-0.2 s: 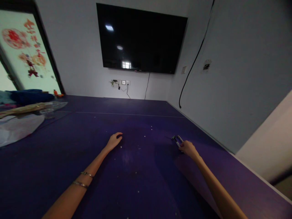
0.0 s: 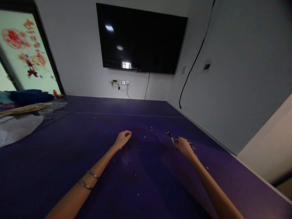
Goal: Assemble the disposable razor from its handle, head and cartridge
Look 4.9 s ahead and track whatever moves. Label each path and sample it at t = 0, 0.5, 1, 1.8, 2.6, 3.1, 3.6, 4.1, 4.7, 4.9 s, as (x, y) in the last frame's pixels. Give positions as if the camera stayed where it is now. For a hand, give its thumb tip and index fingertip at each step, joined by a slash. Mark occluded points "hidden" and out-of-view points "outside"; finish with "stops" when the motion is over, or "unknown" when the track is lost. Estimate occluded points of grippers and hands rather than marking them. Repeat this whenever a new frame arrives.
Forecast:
black and silver razor handle: (173, 141) (152, 137) (146, 142) (136, 145) (136, 143) (136, 142) (137, 143) stops
white toothbrush: (185, 148) (185, 148) (185, 148) (186, 148) (164, 145) (145, 145) (144, 146) stops
small black razor head: (168, 133) (148, 130) (142, 134) (137, 137) stops
left hand: (131, 135)/(133, 135) (153, 135)/(152, 143) (146, 138)/(143, 145) (139, 143)/(135, 143) (138, 144)/(135, 147) (138, 145)/(135, 147) (138, 145)/(135, 147) (138, 145)/(135, 147) (133, 139)/(130, 143) (126, 135)/(125, 137)
right hand: (175, 144)/(174, 145) (155, 142)/(153, 144) (149, 143)/(150, 144) (187, 148)/(190, 151) (163, 145)/(165, 150) (144, 146)/(147, 148) (143, 147)/(146, 149) (143, 147)/(145, 149) (155, 142)/(156, 143) (176, 141)/(177, 138)

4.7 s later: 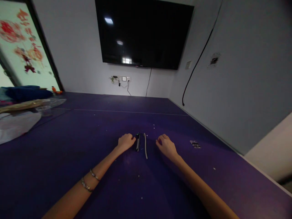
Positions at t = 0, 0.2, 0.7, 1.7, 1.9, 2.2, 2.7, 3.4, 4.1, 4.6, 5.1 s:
clear pack of razor cartridges: (195, 144) (195, 144) (197, 144) (152, 140) stops
left hand: (135, 137)/(132, 141) (127, 133)/(126, 135) (123, 134)/(121, 134) (125, 136)/(122, 134) stops
right hand: (158, 140)/(159, 141) (180, 139)/(180, 136) (194, 146)/(194, 140) (150, 144)/(152, 136) (150, 144)/(152, 136) (150, 145)/(151, 137) (151, 145)/(152, 135) (153, 145)/(152, 135) (172, 138)/(172, 135) stops

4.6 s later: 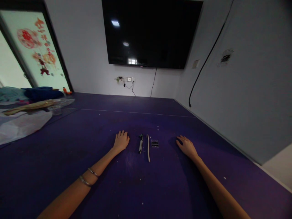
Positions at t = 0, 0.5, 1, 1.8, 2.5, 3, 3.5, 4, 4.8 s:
black and silver razor handle: (141, 145) (141, 145) (141, 145) (140, 141) (133, 138) (133, 138) (140, 133) (143, 136) (146, 135)
white toothbrush: (148, 148) (148, 148) (148, 148) (148, 148) (148, 148) (148, 148) (148, 148) (148, 148) (153, 141)
small black razor head: (141, 136) (141, 136) (141, 136) (142, 132) (137, 132) (131, 124) stops
left hand: (128, 137)/(127, 133) (128, 137)/(127, 133) (136, 138)/(135, 139) (144, 135)/(142, 140) (135, 132)/(135, 137) (136, 132)/(135, 138) (142, 130)/(144, 131) (145, 135)/(144, 132) (149, 136)/(146, 134)
right hand: (177, 141)/(177, 137) (178, 142)/(177, 138) (178, 141)/(177, 137) (178, 141)/(177, 138) (178, 141)/(178, 138) (178, 141)/(177, 138) (178, 141)/(177, 138) (174, 136)/(174, 138) (155, 143)/(156, 147)

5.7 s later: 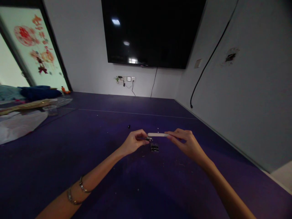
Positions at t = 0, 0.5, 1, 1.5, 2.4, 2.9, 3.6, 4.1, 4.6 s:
white toothbrush: (164, 135) (162, 136) (161, 138) (162, 135) (166, 135) (166, 136) (168, 138) (170, 139) (167, 141)

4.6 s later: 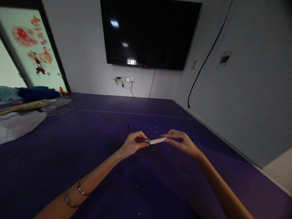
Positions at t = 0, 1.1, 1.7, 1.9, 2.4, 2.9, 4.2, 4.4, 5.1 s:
black and silver razor handle: (146, 142) hidden (147, 142) (146, 141) (146, 140) (146, 141) (141, 135) (142, 136) (144, 137)
white toothbrush: (164, 139) (161, 140) (163, 136) (165, 140) (166, 137) (170, 131) (152, 151) (155, 146) (159, 152)
left hand: (150, 145)/(147, 141) (150, 146)/(147, 143) (150, 146)/(147, 142) (150, 145)/(148, 142) (150, 145)/(148, 141) (149, 141)/(146, 138) (144, 137)/(144, 136) (144, 137)/(145, 137) (146, 139)/(147, 139)
right hand: (167, 140)/(161, 137) (166, 140)/(161, 136) (167, 138)/(162, 135) (167, 140)/(162, 137) (169, 140)/(163, 137) (170, 133)/(166, 131) (154, 148)/(152, 154) (154, 147)/(152, 154) (157, 151)/(156, 159)

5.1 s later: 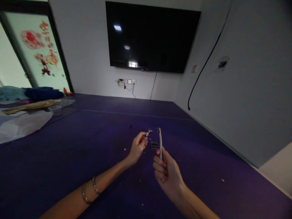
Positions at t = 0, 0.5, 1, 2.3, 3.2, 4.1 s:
white toothbrush: (161, 148) (159, 148) (157, 153) (156, 154) (154, 154) (165, 135)
right hand: (159, 148)/(158, 155) (158, 150)/(157, 157) (156, 151)/(155, 160) (157, 153)/(153, 160) (154, 154)/(149, 162) (166, 136)/(165, 142)

